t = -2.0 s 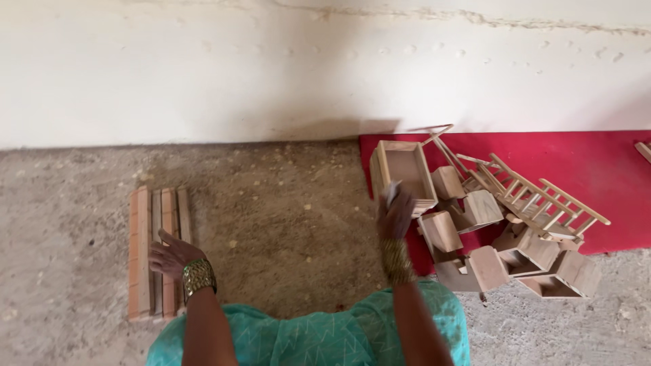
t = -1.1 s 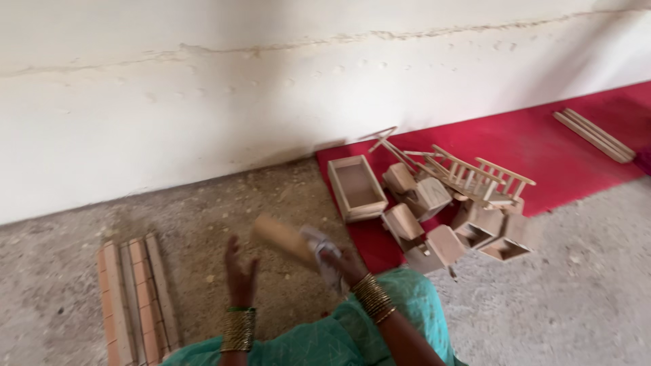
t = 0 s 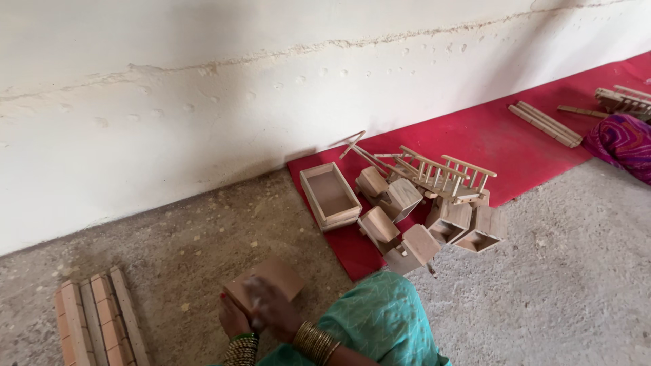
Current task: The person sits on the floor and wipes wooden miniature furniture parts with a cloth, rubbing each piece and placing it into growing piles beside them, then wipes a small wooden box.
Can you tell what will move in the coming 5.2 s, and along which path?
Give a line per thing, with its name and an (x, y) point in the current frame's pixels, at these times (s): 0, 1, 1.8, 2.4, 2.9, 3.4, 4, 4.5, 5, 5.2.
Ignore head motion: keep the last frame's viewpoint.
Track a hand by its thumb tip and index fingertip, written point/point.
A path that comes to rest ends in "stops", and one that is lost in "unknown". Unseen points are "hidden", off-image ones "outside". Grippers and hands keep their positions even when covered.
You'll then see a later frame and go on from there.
shallow wooden tray: (267, 285) (283, 287) (301, 279) (299, 283) (295, 300) (298, 281) (290, 286) (283, 299) (287, 295) (286, 295)
small grey-white cloth: (256, 303) (269, 294) (282, 295) (327, 260) (284, 289) (310, 254) (316, 267) (299, 283) (315, 264) (314, 264)
left hand: (227, 279)/(242, 295) (272, 290)/(264, 285) (298, 289)/(283, 277) (276, 272)/(278, 282) (266, 280)/(282, 282) (280, 278)/(287, 291) (264, 288)/(267, 302) (258, 290)/(262, 312) (251, 287)/(256, 313) (250, 287)/(255, 313)
right hand: (244, 312)/(250, 305) (273, 269)/(265, 271) (275, 284)/(270, 276) (318, 226)/(307, 241) (282, 271)/(280, 270) (309, 240)/(301, 241) (311, 252)/(307, 256) (301, 267)/(297, 267) (318, 249)/(310, 253) (312, 256)/(311, 252)

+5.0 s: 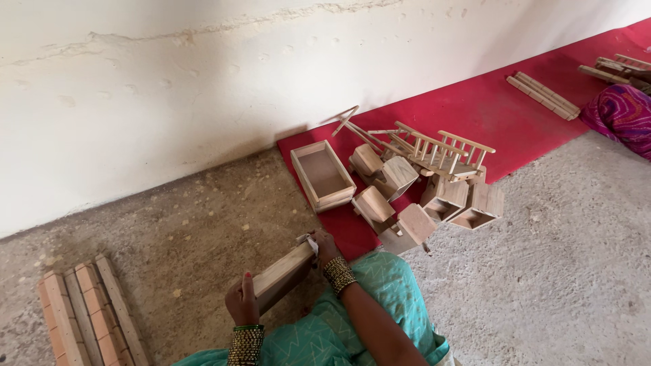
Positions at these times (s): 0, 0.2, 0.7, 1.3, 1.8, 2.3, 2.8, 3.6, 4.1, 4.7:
shallow wooden tray: (282, 277) (281, 276) (277, 277) (278, 276) (270, 277) (286, 273) (281, 259) (272, 249) (277, 248) (266, 247)
small grey-white cloth: (309, 244) (308, 244) (307, 244) (306, 244) (304, 248) (324, 241) (333, 221) (253, 272) (261, 279) (265, 279)
left hand: (245, 270)/(251, 294) (244, 270)/(250, 294) (241, 270)/(248, 290) (240, 270)/(247, 292) (210, 268)/(216, 274) (246, 273)/(239, 277) (237, 269)/(237, 262) (233, 270)/(220, 257) (244, 267)/(232, 256) (229, 264)/(220, 257)
right hand: (312, 229)/(304, 234) (306, 236)/(305, 233) (310, 229)/(301, 235) (310, 230)/(301, 236) (306, 229)/(297, 235) (321, 224)/(312, 220) (349, 203)/(340, 197) (258, 269)/(248, 258) (266, 268)/(259, 260) (270, 273)/(264, 270)

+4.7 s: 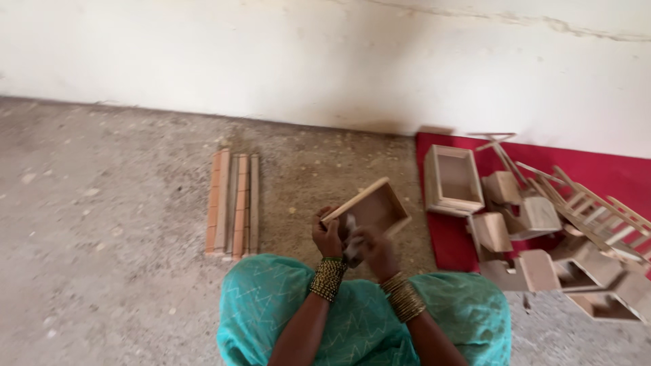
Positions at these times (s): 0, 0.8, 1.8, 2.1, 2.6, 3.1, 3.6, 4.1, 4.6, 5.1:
shallow wooden tray: (368, 216) (275, 194) (278, 182) (272, 180) (277, 177) stops
shallow wooden tray: (455, 178) (455, 178) (454, 181) (450, 174) (348, 200) (349, 227) (362, 224) (358, 227) (366, 231) (361, 229)
small grey-white cloth: (352, 242) (428, 218) (438, 203) (441, 202) (364, 227) (357, 245) (350, 238) (353, 241) (348, 249) (346, 249)
left hand: (333, 213)/(328, 204) (266, 218)/(250, 215) (269, 198)/(257, 212) (270, 179)/(252, 183) (306, 193)/(309, 182) (335, 230)/(325, 195) (349, 228)/(344, 196) (343, 227)/(340, 196) (351, 232)/(348, 204) (347, 234)/(340, 200)
right hand: (358, 239)/(355, 233) (443, 218)/(438, 207) (427, 209)/(441, 198) (425, 207)/(439, 194) (363, 243)/(360, 231) (356, 263)/(346, 251) (336, 241)/(345, 210) (347, 247)/(355, 227) (338, 252)/(335, 245) (340, 253)/(343, 232)

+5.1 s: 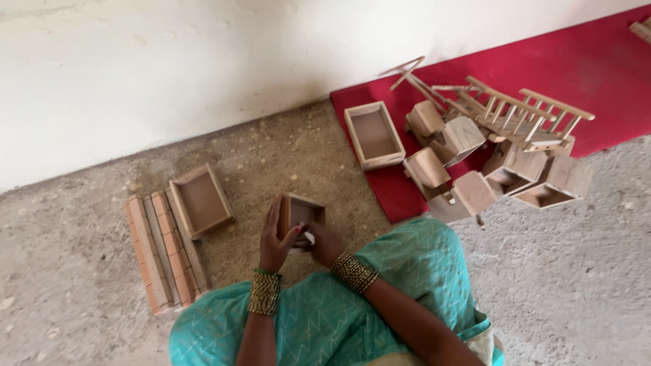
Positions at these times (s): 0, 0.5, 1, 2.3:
shallow wooden tray: (303, 220) (311, 223) (311, 221) (324, 217)
small grey-white cloth: (307, 236) (317, 227) hidden (309, 219)
left hand: (298, 225)/(278, 196) (307, 235)/(293, 197) (306, 227)/(292, 200) (315, 233)/(292, 222)
right hand: (304, 242)/(298, 221) (305, 230)/(321, 200) (316, 251)/(303, 239) (306, 228)/(300, 213)

